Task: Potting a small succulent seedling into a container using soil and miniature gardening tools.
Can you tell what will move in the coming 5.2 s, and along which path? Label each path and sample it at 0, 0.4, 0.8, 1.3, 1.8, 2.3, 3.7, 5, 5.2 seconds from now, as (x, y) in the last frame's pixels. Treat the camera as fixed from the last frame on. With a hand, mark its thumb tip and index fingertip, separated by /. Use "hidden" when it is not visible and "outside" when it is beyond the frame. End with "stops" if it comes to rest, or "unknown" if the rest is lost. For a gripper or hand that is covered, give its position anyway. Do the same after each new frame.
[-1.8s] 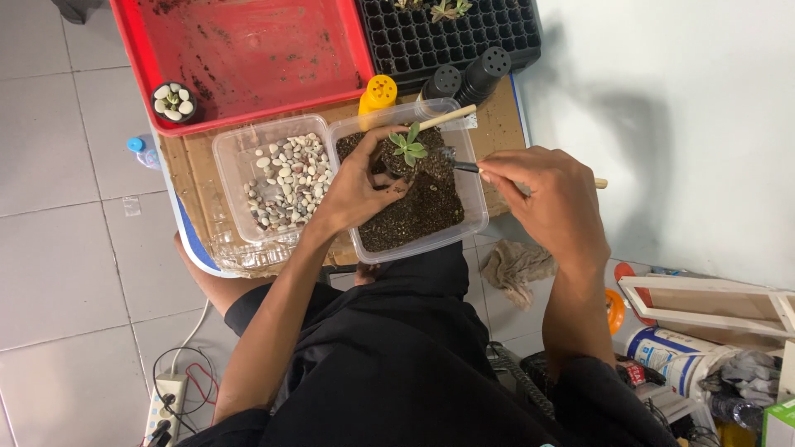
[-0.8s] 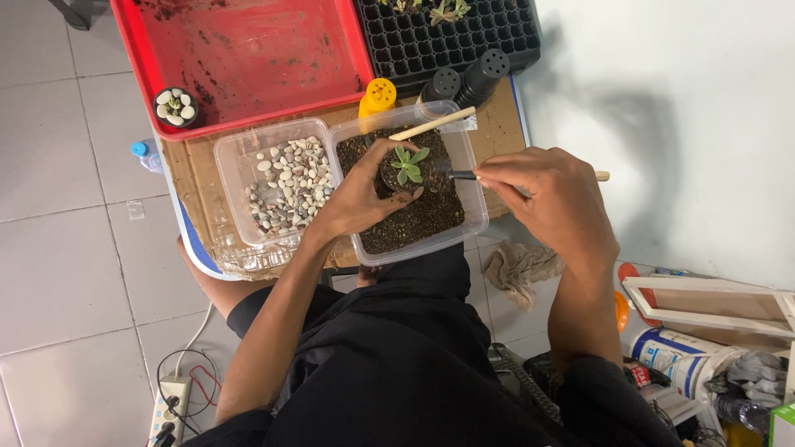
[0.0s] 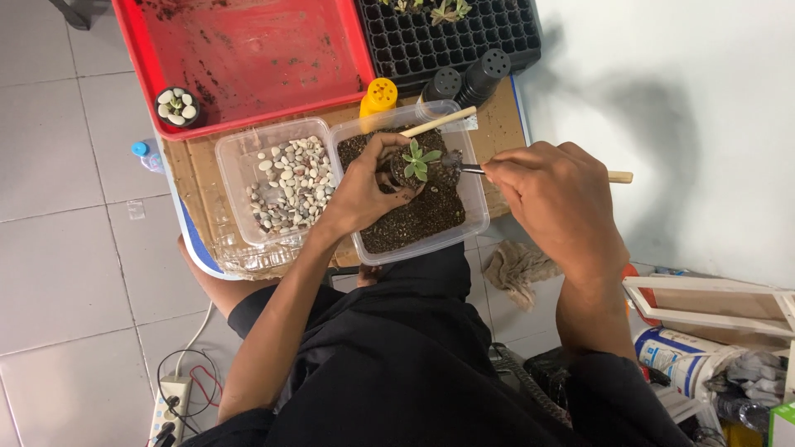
small black pot with green succulent: (411, 166) (403, 155) (399, 155) (398, 160) stops
miniature shovel with wooden handle: (481, 169) (474, 191) (440, 214) (493, 169) (489, 153) (482, 156) (476, 181) stops
left hand: (413, 195)/(412, 145) (409, 190)/(403, 133) (411, 185)/(405, 125) (407, 187)/(394, 137) (408, 197)/(409, 138) (410, 200)/(413, 136) (419, 186)/(405, 142) (424, 186)/(397, 145) (424, 188)/(397, 147)
right hand: (502, 166)/(484, 174) (481, 190)/(473, 197) (431, 216)/(431, 223) (507, 170)/(496, 171) (505, 151)/(492, 155) (496, 153)/(483, 157) (494, 177)/(479, 176) (482, 178)/(473, 179) (484, 178)/(475, 178)

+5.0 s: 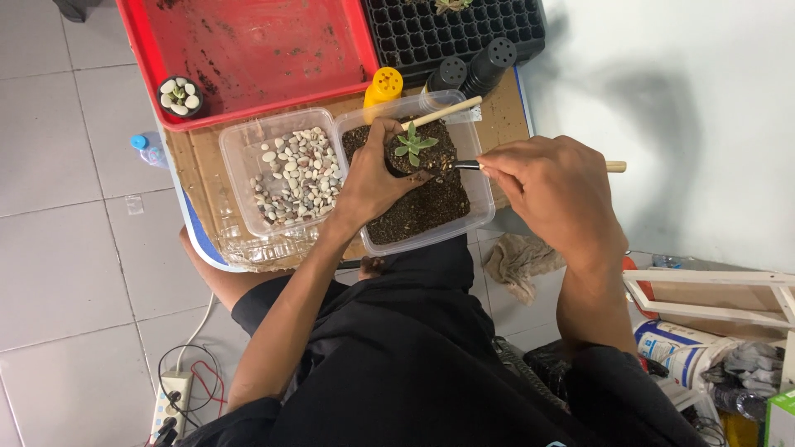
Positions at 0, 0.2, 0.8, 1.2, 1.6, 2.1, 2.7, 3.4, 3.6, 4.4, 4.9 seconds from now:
miniature shovel with wooden handle: (478, 165) (481, 164) (495, 177) (463, 196) (463, 202) (493, 183) (500, 169) (481, 154) (480, 155) (471, 160) (479, 190)
left hand: (431, 175)/(404, 134) (430, 177)/(404, 136) (426, 174)/(404, 133) (416, 162)/(403, 119) (407, 164)/(403, 110) (427, 168)/(408, 121) (414, 171)/(409, 121) (417, 173)/(401, 127) (411, 176)/(404, 127) (416, 181)/(402, 132) (416, 162)/(385, 119)
right hand: (490, 166)/(481, 166) (492, 166)/(483, 166) (511, 182)/(503, 188) (470, 202)/(456, 203) (453, 201)/(454, 206) (507, 185)/(496, 180) (511, 171)/(502, 165) (494, 153)/(487, 152) (492, 154)/(487, 153) (483, 158)/(480, 162) (491, 186)/(498, 205)

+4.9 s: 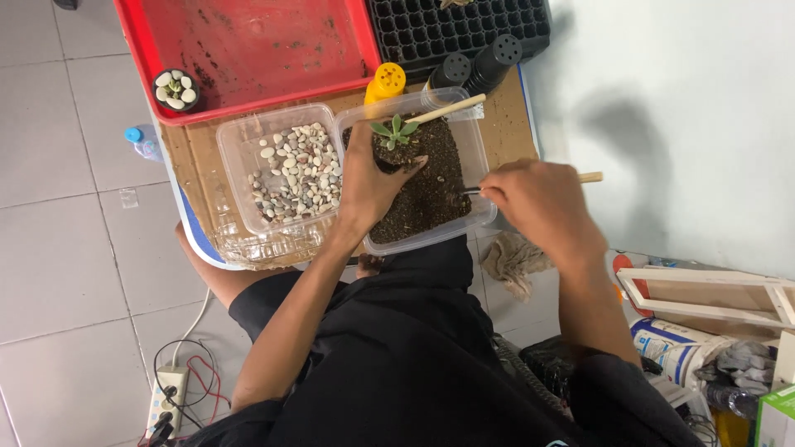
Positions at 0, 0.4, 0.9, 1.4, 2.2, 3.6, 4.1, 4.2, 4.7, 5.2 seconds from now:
miniature shovel with wooden handle: (481, 190) (454, 205) (490, 176) (472, 148) (465, 155) (464, 183) (494, 150) (492, 148) (492, 148) (495, 161)
left hand: (417, 160)/(386, 116) (422, 164)/(381, 114) (422, 167)/(393, 132) (422, 169)/(396, 134) (419, 174)/(400, 129) (411, 162)/(395, 118) stops
right hand: (492, 186)/(499, 206) (449, 196)/(465, 217) (498, 179)/(492, 179) (484, 145)/(480, 147) (478, 150)/(471, 154) (465, 188)/(454, 187) (506, 151)/(491, 150) (503, 148)/(489, 147) (501, 146)/(488, 150) (504, 156)/(498, 169)

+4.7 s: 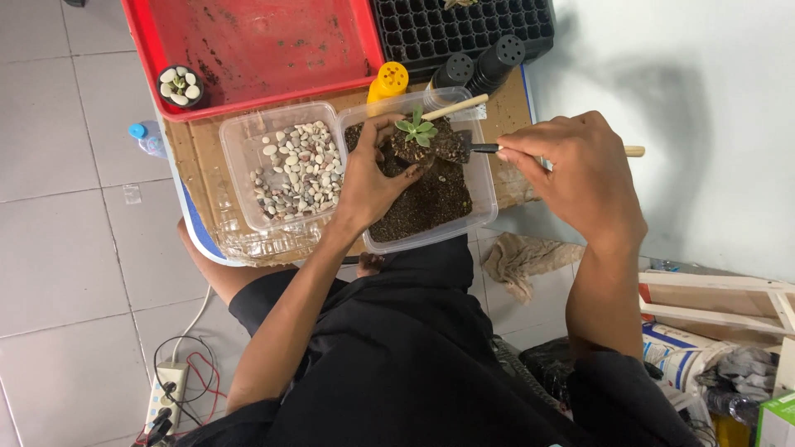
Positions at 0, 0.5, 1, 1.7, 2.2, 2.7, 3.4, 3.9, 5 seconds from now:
small black pot with green succulent: (411, 139) (409, 138) (406, 138) (414, 149) (416, 147) (415, 145) (406, 148) (412, 150) (416, 157)
miniature shovel with wooden handle: (496, 148) (498, 161) (455, 198) (508, 157) (499, 150) (500, 151) (452, 197) (481, 182) (506, 141)
left hand: (425, 166)/(404, 118) (416, 172)/(403, 119) (419, 162)/(403, 106) (427, 174)/(412, 130) (430, 173)/(415, 127) (424, 175)/(411, 121) (427, 166)/(400, 126) (427, 175)/(416, 120) (424, 193)/(410, 128)
right hand: (505, 145)/(492, 150) (507, 156)/(501, 169) (448, 207)/(446, 210) (514, 161)/(509, 154) (509, 150)/(502, 146) (511, 152)/(504, 146) (441, 202)/(438, 210) (488, 185)/(481, 183) (512, 142)/(509, 139)

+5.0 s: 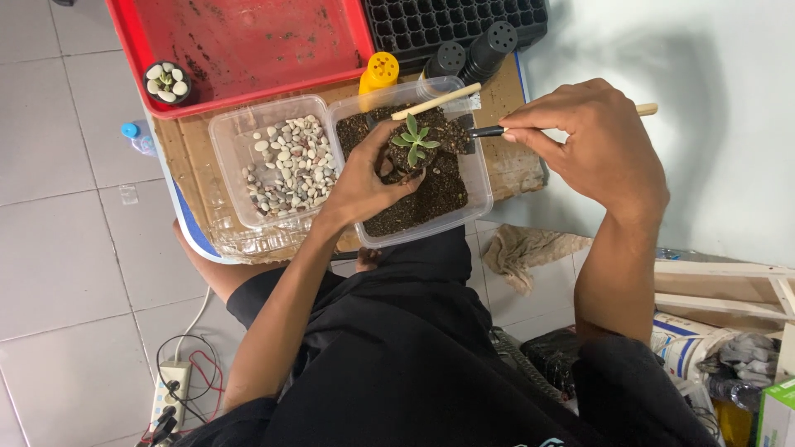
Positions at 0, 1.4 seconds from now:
left hand: (418, 186)/(403, 120) (424, 196)/(427, 133)

